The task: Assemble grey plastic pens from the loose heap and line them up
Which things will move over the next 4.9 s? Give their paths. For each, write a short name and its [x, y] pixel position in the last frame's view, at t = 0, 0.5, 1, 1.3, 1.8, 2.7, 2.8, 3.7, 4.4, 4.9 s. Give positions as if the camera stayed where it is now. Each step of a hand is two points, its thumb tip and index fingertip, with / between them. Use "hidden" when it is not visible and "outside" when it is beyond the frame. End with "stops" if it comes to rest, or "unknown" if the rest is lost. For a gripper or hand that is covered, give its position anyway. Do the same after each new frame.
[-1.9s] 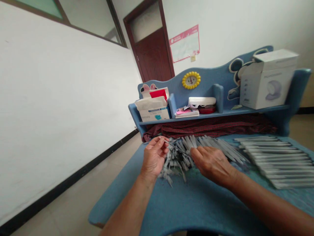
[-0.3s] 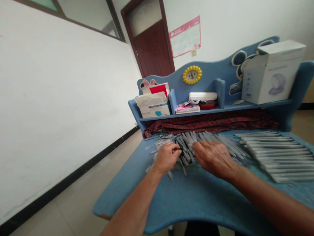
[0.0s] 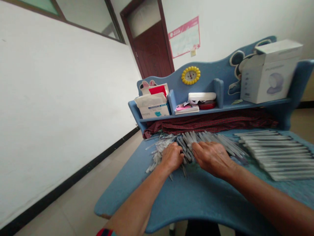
small dark pen tip: hidden [180, 149] [184, 147] [186, 147] [187, 149] [187, 153] stops
left hand: [182, 154]/[182, 156] [181, 145]/[181, 147] [185, 147]/[185, 146] [186, 147]/[186, 146] [187, 148]/[185, 146] [187, 154]/[187, 153] [187, 155]/[188, 152] [186, 153]/[186, 150] [186, 151]/[184, 155] [186, 150]/[183, 157]
right hand: [196, 150]/[197, 153] [197, 149]/[198, 152] [196, 150]/[197, 154] [196, 152]/[196, 155] [196, 153]/[195, 156] [196, 157]/[195, 158] stops

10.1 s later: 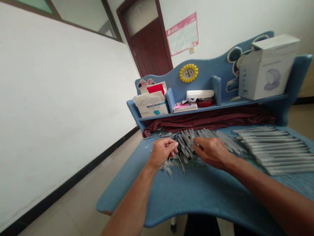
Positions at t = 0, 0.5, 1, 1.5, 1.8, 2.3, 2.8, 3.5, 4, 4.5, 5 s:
grey pen barrel: [197, 144] [211, 136] [209, 137] [206, 140] [206, 141] [200, 139] [198, 138] [196, 140] [196, 140] [192, 137] [199, 143]
translucent pen cap: hidden hidden hidden hidden hidden [181, 152] [183, 152] [184, 150] [186, 151] [181, 145] [188, 149]
left hand: [179, 144]/[178, 149] [182, 156]/[182, 157] [179, 155]/[180, 156] [189, 164]/[183, 163] [183, 164]/[182, 165] [178, 157]/[179, 156] [183, 156]/[181, 153] [184, 153]/[183, 152] [185, 154]/[183, 154] [182, 148]/[181, 148] [188, 150]/[186, 152]
right hand: [195, 146]/[198, 150] [210, 127]/[210, 130] [210, 128]/[211, 132] [206, 132]/[208, 135] [204, 132]/[205, 135] [203, 131]/[204, 134] [203, 131]/[204, 132] [200, 133]/[202, 133] [199, 134]/[200, 137] [197, 131]/[199, 130] [202, 147]/[198, 148]

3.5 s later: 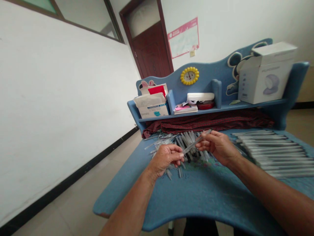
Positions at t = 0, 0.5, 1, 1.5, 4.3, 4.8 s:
left hand: [184, 155]/[183, 154] [185, 156]/[184, 156] [183, 149]/[181, 149] [188, 152]/[187, 154] [164, 155]/[166, 155] [179, 157]/[181, 156]
right hand: [201, 135]/[203, 135] [200, 136]/[201, 139] [198, 133]/[200, 132] [203, 149]/[199, 150] unknown

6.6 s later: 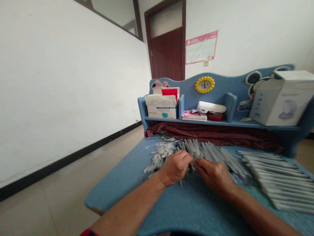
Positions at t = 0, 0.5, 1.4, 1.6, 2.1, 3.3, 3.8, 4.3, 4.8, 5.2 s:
grey pen barrel: [195, 162] [202, 150] [205, 157] [204, 157] [203, 161] [199, 165] [207, 155] [207, 155] [207, 156] [204, 157]
thin pen refill: hidden [176, 139] [184, 145] [184, 146] [187, 150] hidden hidden hidden hidden hidden
left hand: [190, 162]/[191, 164] [175, 142]/[175, 142] [167, 134]/[164, 134] [168, 135]/[165, 135] [174, 140]/[171, 138] [197, 163]/[192, 163] [179, 151]/[179, 153] [192, 171]/[189, 172] [192, 160]/[192, 160] [196, 159]/[194, 155]
right hand: [196, 166]/[195, 167] [212, 151]/[207, 148] [204, 161]/[200, 157] [203, 161]/[199, 158] [205, 163]/[200, 162] [203, 167]/[197, 166] [207, 159]/[205, 157] [209, 159]/[205, 157] [210, 158]/[205, 155] [208, 161]/[203, 159]

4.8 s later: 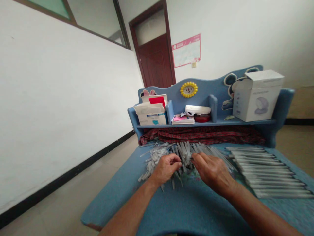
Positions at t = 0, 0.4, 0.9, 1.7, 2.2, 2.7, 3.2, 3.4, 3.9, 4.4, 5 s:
grey pen barrel: [194, 159] [191, 161] [190, 164] [189, 165] stops
small dark pen tip: [180, 163] [183, 161] [185, 164] stops
left hand: [182, 164]/[182, 165] [183, 164]/[181, 161] [186, 165]/[184, 163] [185, 167]/[186, 166] [184, 167]/[186, 167] [184, 167]/[186, 166] [185, 167]/[186, 166] [185, 168]/[187, 167] [185, 170]/[188, 169] [186, 168]/[185, 170] [186, 166]/[185, 166]
right hand: [196, 162]/[192, 159] [195, 164]/[191, 163] [192, 167]/[189, 165] [192, 167]/[189, 168] [190, 168]/[189, 170] [189, 168]/[189, 169] [188, 169]/[188, 169] [188, 170]/[188, 170] [188, 171]/[191, 173] stops

